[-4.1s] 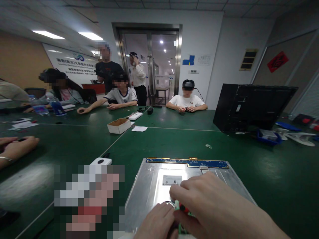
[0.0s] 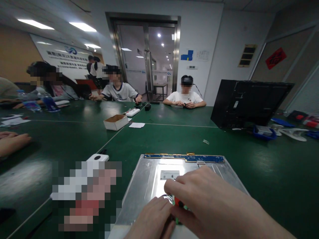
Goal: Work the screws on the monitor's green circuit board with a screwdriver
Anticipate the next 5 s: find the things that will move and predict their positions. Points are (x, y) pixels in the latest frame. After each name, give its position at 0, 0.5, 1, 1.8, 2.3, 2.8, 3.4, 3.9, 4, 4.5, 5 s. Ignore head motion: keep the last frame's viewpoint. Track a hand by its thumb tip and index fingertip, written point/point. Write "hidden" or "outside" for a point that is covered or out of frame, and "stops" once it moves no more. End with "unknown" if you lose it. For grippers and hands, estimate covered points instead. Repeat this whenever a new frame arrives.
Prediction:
orange and black screwdriver: (178, 201) (180, 202) (181, 200) (206, 158) (205, 157) (207, 155) (209, 154) (209, 154) (209, 154) (208, 156) (207, 157)
small dark screw: (172, 175) (172, 175) (172, 175) (172, 175) (176, 175) (185, 169) (207, 183) hidden hidden hidden hidden
right hand: (176, 209)/(173, 204) (176, 208)/(177, 205) (175, 208)/(177, 203) (206, 159)/(210, 155) (206, 157)/(207, 158) (209, 155)/(209, 156) (211, 154)/(212, 157) (211, 153)/(212, 156) (210, 153)/(212, 156) (209, 155)/(211, 158) (209, 156)/(211, 159)

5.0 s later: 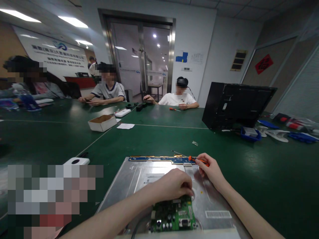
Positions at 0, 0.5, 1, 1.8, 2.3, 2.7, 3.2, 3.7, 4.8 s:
orange and black screwdriver: (193, 159) (193, 160) (193, 161) (192, 161) (195, 159) (194, 158) (195, 160) (205, 145) (195, 172)
left hand: (192, 197)/(191, 195) (190, 196)/(193, 197) (185, 192)/(194, 197) (185, 195)/(194, 200) (186, 193)/(192, 197) (184, 194)/(189, 199) (188, 196)/(192, 197) stops
right hand: (194, 159)/(197, 162) (194, 160)/(197, 162) (193, 161)/(196, 163) (193, 161)/(197, 163) (195, 159)/(199, 160) (196, 159)/(199, 159) (195, 161)/(201, 154) (208, 143)/(218, 135) (198, 172)/(197, 154)

